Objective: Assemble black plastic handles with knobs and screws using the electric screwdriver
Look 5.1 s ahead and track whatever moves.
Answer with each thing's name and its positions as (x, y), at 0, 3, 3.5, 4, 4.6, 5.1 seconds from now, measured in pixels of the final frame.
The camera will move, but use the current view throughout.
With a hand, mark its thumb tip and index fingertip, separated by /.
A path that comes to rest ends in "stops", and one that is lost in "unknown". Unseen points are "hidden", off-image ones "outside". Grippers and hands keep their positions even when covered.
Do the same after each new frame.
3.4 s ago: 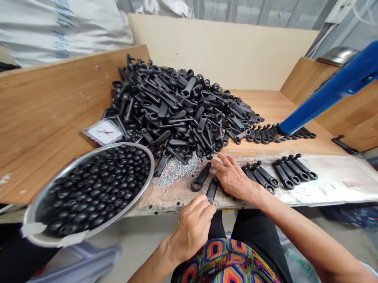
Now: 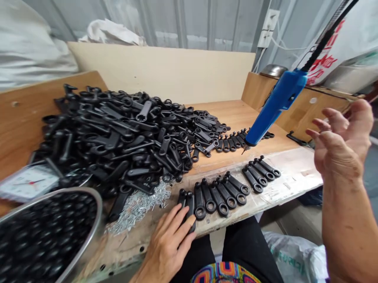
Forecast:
blue electric screwdriver: (276, 107) (208, 161) (207, 163) (220, 141) (261, 120) (315, 145)
bunch of black plastic handles: (204, 198) (204, 198) (204, 198) (204, 198) (204, 198) (191, 209)
left hand: (188, 233)/(194, 217) (231, 225)/(231, 212) unknown

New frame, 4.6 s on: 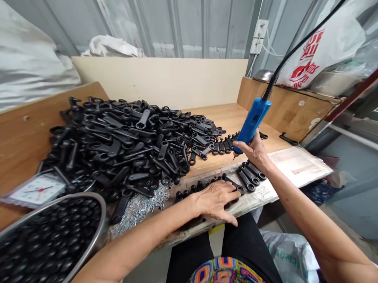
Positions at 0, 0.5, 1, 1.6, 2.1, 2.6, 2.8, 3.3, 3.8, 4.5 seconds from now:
blue electric screwdriver: (252, 124) (301, 143) stops
bunch of black plastic handles: (190, 194) (189, 210) (190, 209) (182, 235) outside hidden hidden hidden hidden hidden
bunch of black plastic handles: (227, 186) (221, 196) (222, 199) (233, 227) outside hidden hidden hidden hidden hidden
set of four black plastic handles: (250, 175) (250, 175) (250, 175) (250, 175) (250, 175) (250, 175) (250, 175) (251, 171) (245, 173) (213, 189)
left hand: (237, 227)/(239, 198) (200, 196)/(200, 182) (202, 186)/(200, 184) (197, 203)/(198, 198) outside (328, 263)/(322, 258) (271, 205)/(271, 207) (253, 191)/(260, 187) (248, 191)/(256, 186) (213, 216)/(222, 210)
right hand: (236, 142)/(246, 132) (218, 189)/(217, 174) (206, 193)/(206, 182) (217, 209)/(220, 200) outside (368, 241)/(359, 240) (295, 199)/(289, 197) (264, 183)/(262, 179) (258, 184)/(259, 187) (225, 203)/(228, 205)

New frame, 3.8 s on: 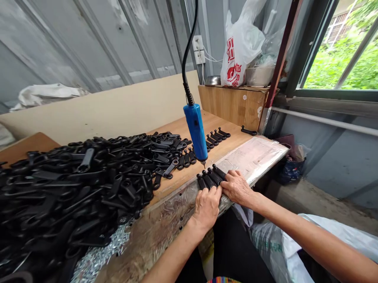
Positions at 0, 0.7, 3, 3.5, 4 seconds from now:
set of four black plastic handles: (211, 179) (180, 209) (170, 229) stops
pair of black plastic handles: (184, 160) (184, 160) (184, 160) (180, 159) (176, 165)
left hand: (211, 199)/(220, 190) (172, 243)/(186, 231) unknown
right hand: (223, 187)/(226, 190) (190, 221)/(194, 222) (188, 161)/(187, 162) (182, 172)/(181, 167) (179, 176)/(184, 176)

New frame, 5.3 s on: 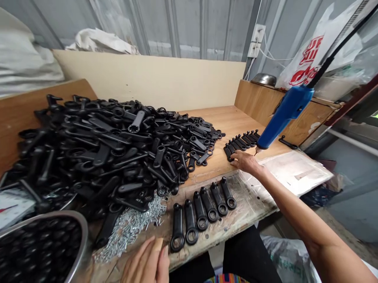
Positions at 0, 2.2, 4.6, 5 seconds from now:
pair of black plastic handles: (230, 152) (238, 189) stops
pair of black plastic handles: (238, 145) (239, 146) (256, 181) (256, 181)
right hand: (233, 161)/(232, 160) (239, 156)/(240, 154) (155, 213)/(156, 222) (185, 192)/(183, 196)

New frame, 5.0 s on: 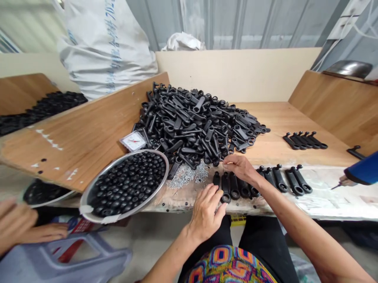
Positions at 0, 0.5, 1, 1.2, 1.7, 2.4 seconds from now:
right hand: (226, 165)/(223, 167) (218, 168)/(216, 172) (209, 173)/(208, 177) (198, 177)/(194, 180) (188, 174)/(191, 178) (235, 164)/(234, 169)

